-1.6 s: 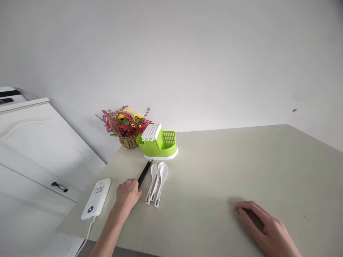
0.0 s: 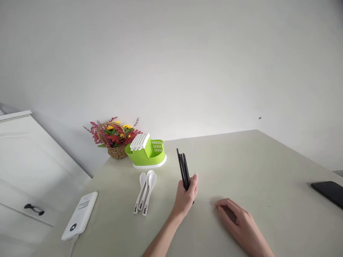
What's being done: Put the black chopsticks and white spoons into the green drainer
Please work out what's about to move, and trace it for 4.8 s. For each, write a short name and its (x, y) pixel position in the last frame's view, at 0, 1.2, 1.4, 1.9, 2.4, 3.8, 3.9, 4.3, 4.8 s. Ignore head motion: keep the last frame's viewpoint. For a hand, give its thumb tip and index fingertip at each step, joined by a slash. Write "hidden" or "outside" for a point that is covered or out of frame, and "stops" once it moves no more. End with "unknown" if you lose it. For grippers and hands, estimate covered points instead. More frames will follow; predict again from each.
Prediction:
pair of black chopsticks: (184, 174) (187, 180) (187, 184) (193, 190) (190, 201) stops
white spoon: (146, 188) (146, 188) (146, 188) (146, 188) (146, 188) (210, 184) (216, 186) (223, 188) (226, 189)
white spoon: (150, 192) (150, 192) (150, 192) (150, 192) (150, 192) (215, 187) (221, 188) (224, 187) (227, 191)
left hand: (198, 176)/(192, 194) (183, 191)/(181, 186) (178, 207)/(179, 190) (189, 205)/(189, 193) (152, 189)/(141, 180) (206, 195)/(208, 207) (212, 198)/(216, 207) (212, 202)/(216, 198) (216, 208)/(218, 194)
right hand: (219, 209)/(216, 210) (220, 208)/(217, 210) (220, 208)/(217, 210) (219, 208)/(216, 209) (220, 209)/(217, 210) (224, 202)/(220, 196) (229, 196)/(225, 186) (232, 188)/(227, 179) (230, 193)/(229, 180)

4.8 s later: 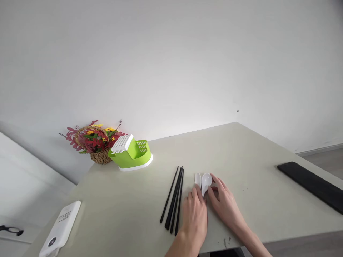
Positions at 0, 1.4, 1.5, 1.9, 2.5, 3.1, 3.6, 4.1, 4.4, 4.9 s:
green plastic drainer: (131, 155) (133, 157) (133, 157) (137, 155) (181, 148) (192, 150) stops
white spoon: (204, 183) (204, 198) stops
white spoon: (206, 185) (210, 206) stops
left hand: (197, 203)/(200, 188) (123, 144)/(123, 141) (121, 145)/(121, 142) (127, 146)/(128, 142) (177, 137)/(177, 133) (166, 163)/(168, 163) (173, 186)/(170, 180) (170, 187)/(169, 183) (174, 193)/(171, 184) (170, 194)/(171, 188)
right hand: (209, 187)/(209, 174) (217, 191)/(216, 182) (219, 191)/(217, 183) (237, 189)/(234, 184) (234, 188)/(231, 185) stops

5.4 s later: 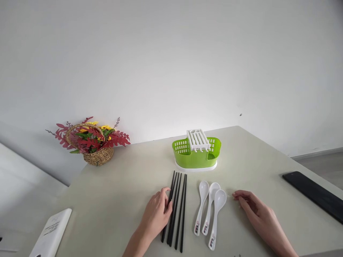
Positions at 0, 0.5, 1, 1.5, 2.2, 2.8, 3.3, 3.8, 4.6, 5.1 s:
pair of black chopsticks: (169, 205) (159, 193) (152, 179) (150, 186) (169, 143) (182, 139) (178, 141) stops
pair of black chopsticks: (175, 209) (175, 209) (175, 209) (175, 209) (175, 209) (175, 209) (175, 209) (175, 209) (168, 191) (174, 179)
left hand: (170, 201)/(172, 194) (156, 197)/(156, 203) (152, 190)/(153, 187) (152, 198)/(154, 193) (165, 183)/(166, 190) (161, 173)/(163, 182) (162, 173)/(164, 183) (164, 176)/(166, 185) (162, 178)/(171, 187) (168, 185)/(170, 194)
right hand: (240, 199)/(236, 196) (240, 199)/(236, 196) (240, 200)/(237, 197) (173, 194)/(169, 186) (177, 124)/(180, 133) (182, 123)/(184, 129) (182, 142)/(180, 142) (183, 192)/(175, 196) (177, 177)/(178, 181) (175, 175)/(189, 177)

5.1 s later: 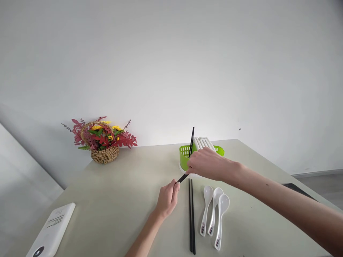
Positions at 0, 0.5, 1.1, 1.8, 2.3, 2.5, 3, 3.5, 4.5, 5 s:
pair of black chopsticks: (183, 178) (180, 172) (182, 172) (181, 173) (180, 173) (182, 172) (197, 129) (190, 144) stops
pair of black chopsticks: (192, 216) (192, 216) (192, 216) (192, 216) (192, 216) (192, 216) (192, 216) (192, 216) (192, 216) (188, 207)
left hand: (177, 183)/(178, 193) (180, 184)/(183, 192) (183, 186)/(188, 193) (184, 186)/(188, 193) (184, 185)/(190, 190) (183, 185)/(188, 186) (175, 179)/(172, 173) (178, 179)/(176, 176) (178, 179)/(178, 180) (177, 179)/(178, 181)
right hand: (187, 171)/(201, 174) (178, 166)/(184, 172) (181, 163)/(184, 167) (181, 163)/(187, 168) (179, 164)/(185, 169) (181, 161)/(186, 166) (205, 115)/(209, 122) (188, 130)/(191, 135) (194, 172)/(192, 177) unknown

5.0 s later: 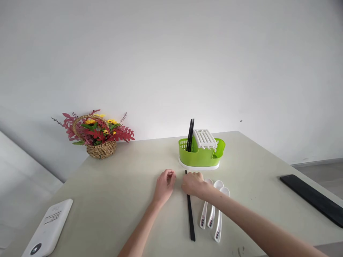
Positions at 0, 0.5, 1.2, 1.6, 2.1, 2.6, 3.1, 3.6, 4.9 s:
pair of black chopsticks: (186, 200) (182, 192) (176, 166) (179, 168) (185, 176) (188, 153) (186, 126) (189, 132) (194, 132)
white spoon: (205, 210) (205, 210) (205, 210) (205, 210) (205, 210) (205, 210) (205, 210) (205, 210) (186, 177)
left hand: (175, 174)/(176, 175) (174, 174)/(176, 177) (178, 177)/(182, 179) (181, 183)/(183, 181) (182, 165)/(182, 161) (177, 136)/(175, 137) (182, 117)/(178, 117) (188, 127)/(183, 127) (186, 157)/(180, 157)

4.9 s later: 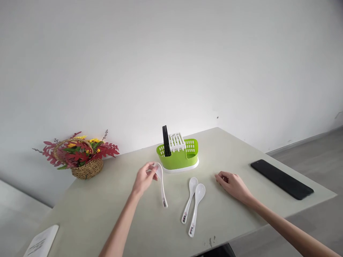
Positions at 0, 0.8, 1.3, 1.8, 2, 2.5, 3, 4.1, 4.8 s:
white spoon: (162, 184) (162, 152) (167, 155) stops
white spoon: (196, 207) (196, 207) (196, 207) (196, 207) (197, 208) (195, 204) (145, 178) (155, 152) (160, 156)
left hand: (159, 166)/(158, 166) (164, 153)/(166, 150) (174, 178)/(175, 170) (196, 183)/(195, 183) (206, 194)/(198, 191) (199, 189)/(196, 194) (136, 171)/(140, 169) (154, 151)/(156, 150) (155, 169)/(153, 167)

